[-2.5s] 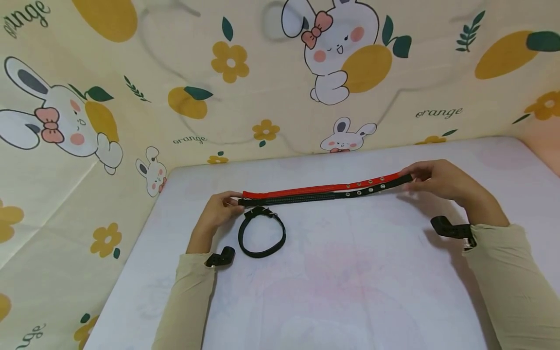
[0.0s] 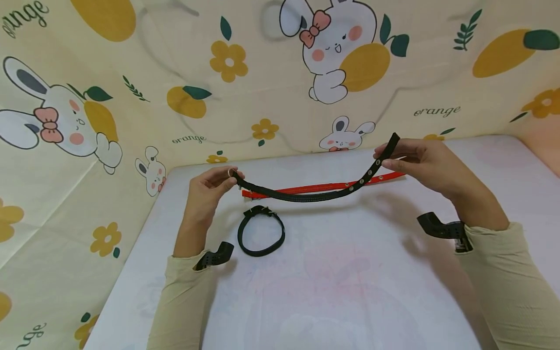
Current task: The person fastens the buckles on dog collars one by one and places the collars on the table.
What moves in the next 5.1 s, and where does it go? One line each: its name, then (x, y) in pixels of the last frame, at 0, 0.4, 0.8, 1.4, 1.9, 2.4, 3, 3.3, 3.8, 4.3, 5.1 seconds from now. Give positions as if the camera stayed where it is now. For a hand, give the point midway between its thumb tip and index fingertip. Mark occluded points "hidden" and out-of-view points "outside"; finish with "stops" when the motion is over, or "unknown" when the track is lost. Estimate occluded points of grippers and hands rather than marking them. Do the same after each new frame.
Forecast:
black dog collar: (318, 197) (319, 207) (319, 214) (323, 219) (327, 224) (326, 227) (327, 234) (327, 235) (326, 236) (325, 229) (327, 230)
left hand: (244, 175) (250, 173) (256, 173) (264, 173) (277, 178) (285, 183) (297, 191) (302, 195) (305, 197) (293, 188) (299, 193)
right hand: (384, 160) (378, 159) (371, 154) (354, 162) (343, 173) (333, 185) (323, 199) (321, 202) (320, 204) (330, 194) (331, 196)

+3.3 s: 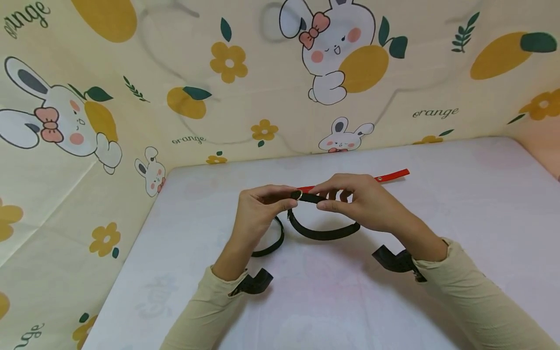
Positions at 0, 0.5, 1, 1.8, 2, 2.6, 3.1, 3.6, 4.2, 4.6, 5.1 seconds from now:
black dog collar: (326, 235) (325, 236) (324, 230) (326, 231) (327, 232) (327, 235) (326, 238) (326, 247) (319, 243) (318, 239) (317, 234)
left hand: (302, 196) (304, 197) (292, 188) (299, 194) (302, 196) (309, 201) (314, 206) (309, 201) (306, 198) stops
right hand: (320, 202) (319, 204) (330, 194) (330, 196) (328, 199) (321, 205) (314, 207) (319, 206) (325, 196) (319, 193) (319, 196)

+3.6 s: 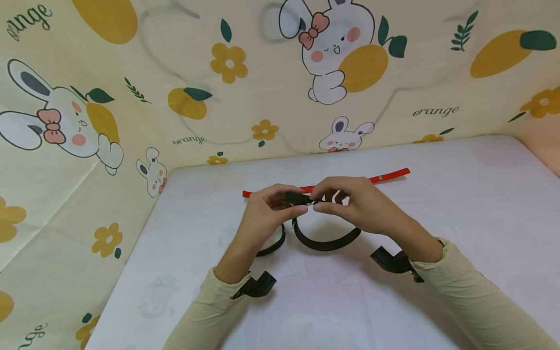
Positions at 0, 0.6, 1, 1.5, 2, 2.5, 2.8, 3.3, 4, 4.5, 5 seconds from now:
black dog collar: (326, 246) (320, 242) (318, 239) (318, 233) (318, 231) (319, 235) (318, 232) (319, 236) (321, 229) (324, 237) (321, 231)
left hand: (310, 201) (306, 198) (305, 197) (306, 196) (308, 197) (312, 197) (311, 196) (305, 193) (297, 188) (308, 194) (312, 197)
right hand: (319, 205) (326, 196) (319, 192) (319, 195) (320, 197) (319, 200) (317, 201) (318, 201) (324, 198) (323, 199) (320, 202)

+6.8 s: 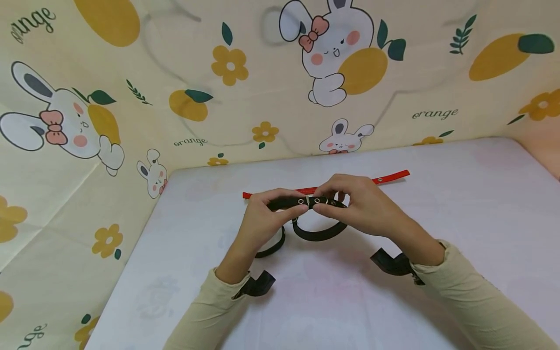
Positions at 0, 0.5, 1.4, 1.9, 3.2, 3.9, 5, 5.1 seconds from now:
black dog collar: (321, 235) (320, 237) (319, 236) (319, 239) (315, 231) (311, 220) (306, 229) (304, 227)
left hand: (311, 203) (306, 197) (304, 192) (308, 192) (303, 191) (300, 190) (309, 197) (309, 196)
right hand: (320, 206) (323, 201) (323, 186) (324, 185) (325, 188) (331, 185) (316, 189) (317, 188)

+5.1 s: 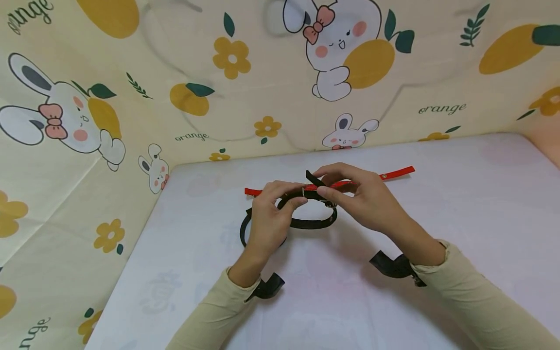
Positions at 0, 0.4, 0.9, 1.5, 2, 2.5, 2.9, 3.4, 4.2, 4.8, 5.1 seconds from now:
black dog collar: (307, 225) (304, 223) (302, 227) (304, 220) (304, 219) (314, 220) (321, 224) (320, 226) (315, 228) (315, 235) (314, 242)
left hand: (313, 193) (312, 194) (315, 196) (316, 196) (309, 190) (305, 188) (309, 188) (301, 183) (297, 181) (301, 207) (303, 215)
right hand: (321, 185) (324, 191) (330, 201) (328, 199) (318, 199) (324, 191) (330, 185) (336, 177) (340, 188) (337, 202) (336, 213)

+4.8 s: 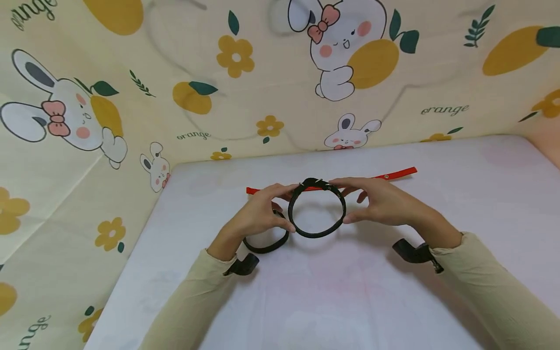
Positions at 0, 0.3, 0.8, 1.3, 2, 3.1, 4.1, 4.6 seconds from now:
black dog collar: (317, 235) (316, 242) (318, 249) stops
red dog collar: (318, 188) (318, 188) (318, 188) (318, 188) (318, 188) (332, 185) (331, 185) (335, 192)
left hand: (303, 207) (305, 215) (308, 222) (293, 209) (254, 188) (256, 194) (251, 179) (257, 169)
right hand: (340, 202) (339, 213) (341, 222) (355, 198) (407, 169) (403, 174) (394, 160) (387, 157)

